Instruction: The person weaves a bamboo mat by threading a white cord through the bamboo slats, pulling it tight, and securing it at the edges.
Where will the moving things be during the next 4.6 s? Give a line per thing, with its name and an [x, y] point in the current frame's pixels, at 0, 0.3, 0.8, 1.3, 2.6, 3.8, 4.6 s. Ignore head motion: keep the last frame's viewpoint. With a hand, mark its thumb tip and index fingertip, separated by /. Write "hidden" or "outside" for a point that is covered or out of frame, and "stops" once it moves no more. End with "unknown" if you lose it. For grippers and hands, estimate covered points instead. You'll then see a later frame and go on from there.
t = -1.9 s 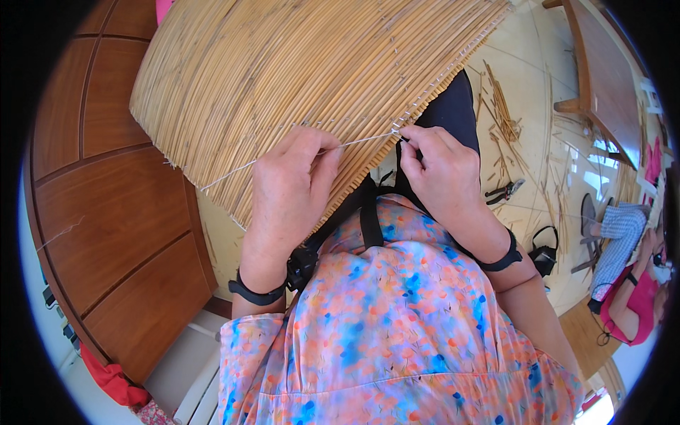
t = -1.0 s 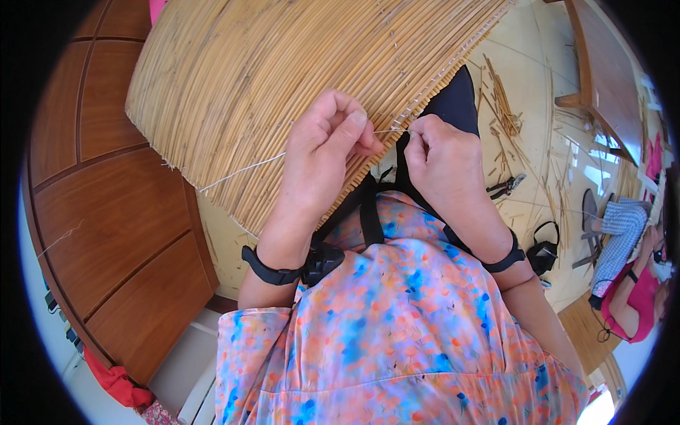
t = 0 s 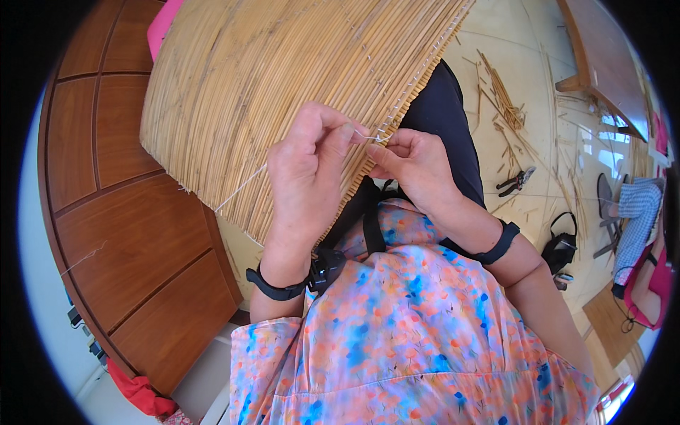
bamboo slat mat: [295, 80] [295, 80] [293, 83] [246, 67] [241, 49] [251, 109] [275, 151]
white cord: [359, 135] [359, 133] [325, 128] [289, 147] [305, 143] stops
small metal thread snips: hidden hidden hidden hidden [178, 34] [120, 94] [239, 81]
left hand: [343, 125]/[347, 130] [342, 124]/[346, 128] [311, 130]/[313, 128] [246, 150]/[242, 140] [173, 34]/[170, 42] [91, 108]/[97, 89] [150, 53]/[193, 48]
right hand: [367, 147]/[365, 148] [367, 146]/[366, 146] [384, 155]/[388, 151] [390, 149]/[396, 145] [400, 150]/[373, 139] [390, 177]/[367, 156] [317, 284]/[316, 258]

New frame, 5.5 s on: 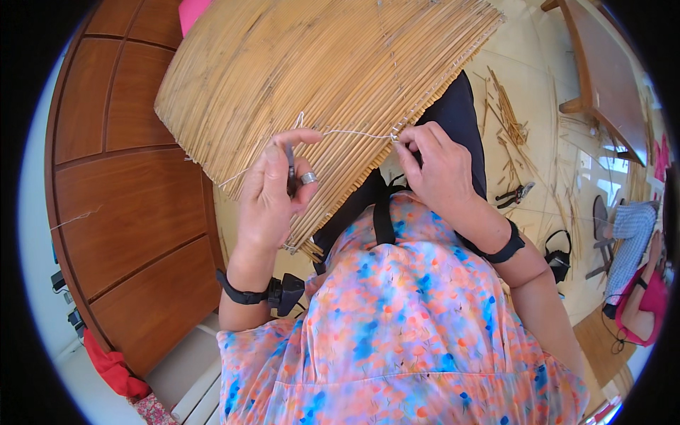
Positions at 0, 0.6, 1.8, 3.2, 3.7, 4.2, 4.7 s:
bamboo slat mat: [317, 80] [323, 71] [327, 67] [328, 67] [323, 71] [323, 71] [321, 76]
small metal thread snips: [291, 170] [367, 143] [379, 142] [380, 142] [376, 142] [354, 141] [367, 141]
left hand: [270, 142]/[306, 139] [363, 153]/[359, 135] [364, 150]/[365, 145] [363, 153]/[371, 140] [363, 153]/[368, 139] [353, 152]/[350, 133] [360, 152]/[357, 135]
right hand: [399, 149]/[407, 140] [399, 151]/[405, 147] [397, 152]/[405, 149] [398, 154]/[406, 150] [406, 157]/[414, 157] [417, 163]/[417, 154] [404, 147]/[405, 138]

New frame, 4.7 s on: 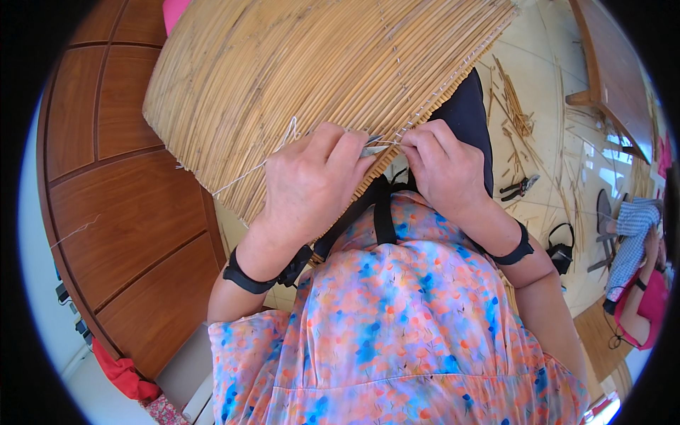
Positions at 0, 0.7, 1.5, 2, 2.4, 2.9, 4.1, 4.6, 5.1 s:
small metal thread snips: [369, 147] [360, 178] [365, 172] [368, 168] [370, 165] [367, 173] [370, 168] stops
left hand: [361, 159]/[358, 141] [366, 186]/[370, 168] [372, 175]/[371, 169] [374, 171]/[373, 167] [378, 165]/[375, 160] [372, 175]/[370, 167] [373, 172]/[369, 165] [374, 173]/[371, 167] [380, 167]/[376, 162]
right hand: [409, 150]/[410, 142] [401, 152]/[405, 143] [403, 149]/[408, 147] [405, 151]/[409, 151] [405, 150]/[412, 152] [416, 158]/[423, 156] [412, 156]/[422, 148] [404, 151]/[412, 146] [404, 151]/[413, 148]

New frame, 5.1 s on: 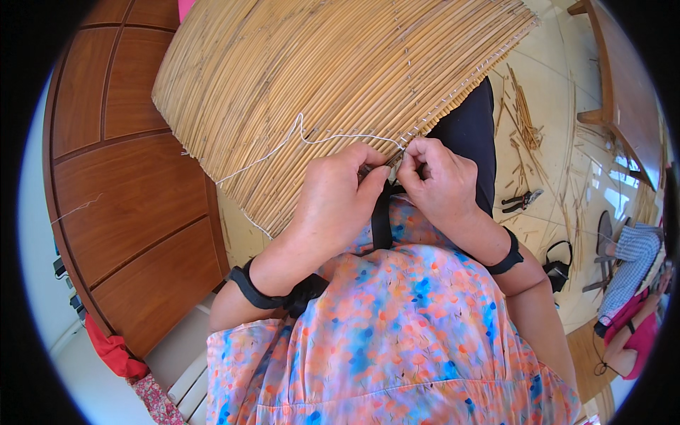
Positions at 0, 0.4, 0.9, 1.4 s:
bamboo slat mat: [329, 76] [324, 74] [324, 74] [306, 49]
small metal thread snips: [374, 168] [365, 175] [324, 182] hidden
left hand: [381, 169]/[378, 164] [373, 180]/[371, 170] [331, 190]/[331, 169] [147, 125]/[148, 115]
right hand: [407, 155]/[416, 153] [414, 171]/[424, 168] [417, 174]/[431, 172] [423, 144]/[414, 127]

